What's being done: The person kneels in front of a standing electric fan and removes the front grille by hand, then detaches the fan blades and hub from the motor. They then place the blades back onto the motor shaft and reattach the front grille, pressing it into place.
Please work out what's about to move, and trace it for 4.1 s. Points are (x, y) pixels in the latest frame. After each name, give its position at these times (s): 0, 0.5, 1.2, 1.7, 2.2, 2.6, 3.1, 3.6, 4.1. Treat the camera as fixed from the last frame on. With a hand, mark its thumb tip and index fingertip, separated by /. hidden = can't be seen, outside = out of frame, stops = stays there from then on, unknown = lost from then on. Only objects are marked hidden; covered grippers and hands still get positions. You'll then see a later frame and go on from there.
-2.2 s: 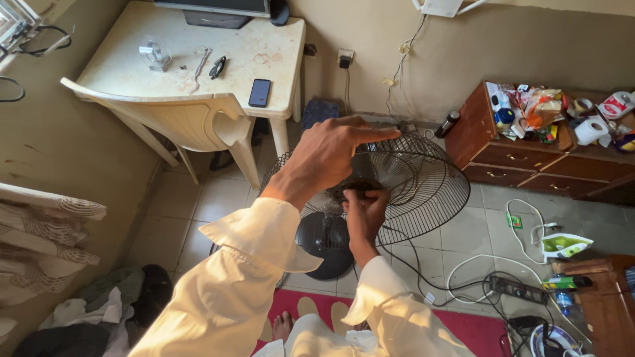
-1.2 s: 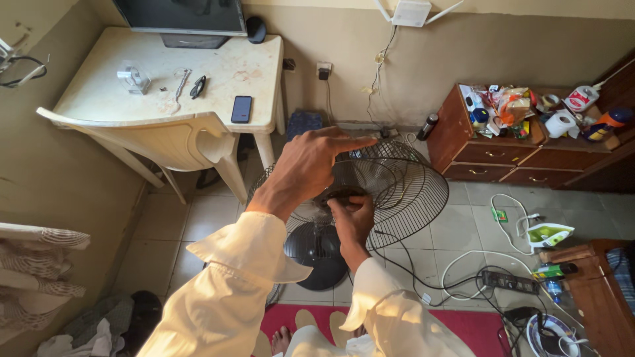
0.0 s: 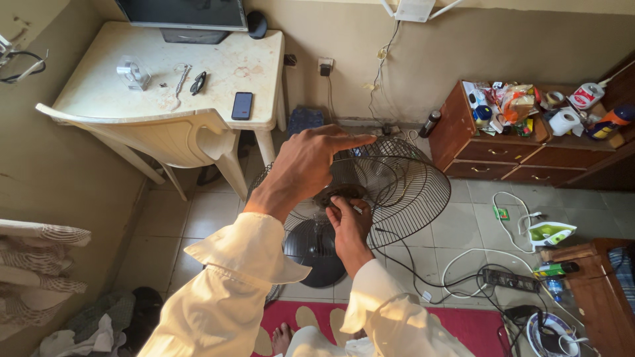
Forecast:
right hand: (336, 199)/(351, 199) (347, 194)/(341, 199) (344, 194)/(356, 199) (344, 196)/(340, 196) (334, 203)/(355, 197) (353, 198)/(332, 205) (334, 205)/(349, 200) (360, 205)/(349, 207) (339, 202)/(349, 200)

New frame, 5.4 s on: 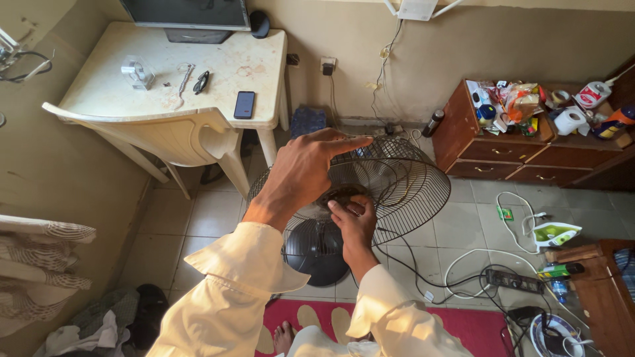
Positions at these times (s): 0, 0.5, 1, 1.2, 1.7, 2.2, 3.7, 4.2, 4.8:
black plastic lock nut: (346, 203) (342, 205) (342, 204) (346, 203) (342, 204) (345, 205) (346, 208) (350, 211) (355, 230)
right hand: (332, 204)/(349, 197) (351, 204)/(355, 201) (344, 199)/(350, 200) (337, 201)/(352, 200) (361, 197)/(347, 208) (334, 203)/(351, 198) (333, 205)/(353, 200) (337, 210)/(354, 206) (344, 230)/(355, 223)

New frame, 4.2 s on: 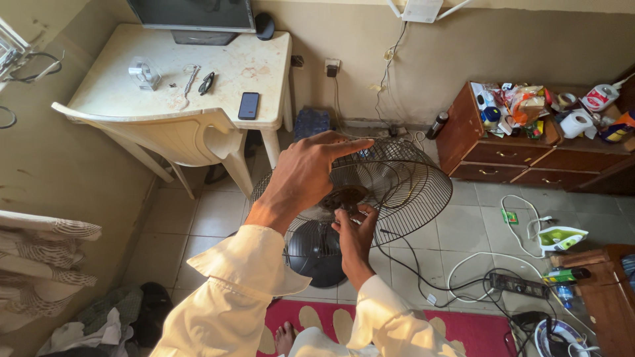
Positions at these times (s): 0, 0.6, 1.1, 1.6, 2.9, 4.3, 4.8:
black plastic lock nut: (352, 212) (357, 231) (372, 220) (373, 226) (205, 268) (243, 293) (243, 293)
left hand: (319, 170)/(370, 142) (328, 175)/(365, 135) (326, 188)/(326, 181) (352, 241)/(352, 222) (175, 286)/(180, 282) (252, 312)/(253, 308) (248, 274)/(248, 267)
right hand: (339, 211)/(356, 207) (345, 230)/(357, 224) (377, 231)/(380, 209) (377, 247)/(382, 208) (199, 272)/(210, 240) (274, 297)/(280, 294) unknown

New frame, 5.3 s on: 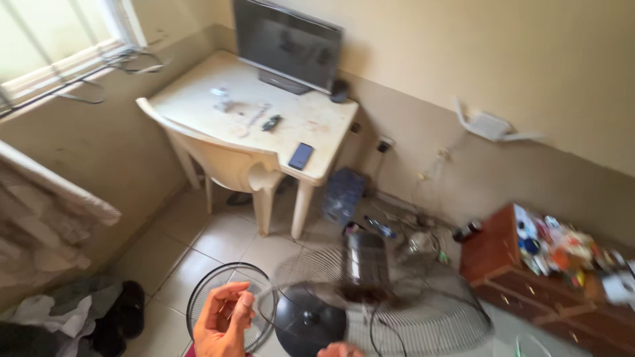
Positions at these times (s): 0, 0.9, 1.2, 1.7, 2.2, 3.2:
black wire rear fan grille: (372, 302) (372, 302) (372, 302) (366, 295) (367, 309) (316, 345)
left hand: (248, 297)/(244, 287) (302, 318)/(304, 311) (274, 323)/(252, 302) (264, 297)/(268, 271) (259, 316)/(263, 283) outside/(212, 327)
right hand: (349, 326)/(339, 331) (388, 332)/(381, 325) outside (450, 346)/(454, 324) outside/(460, 338) outside

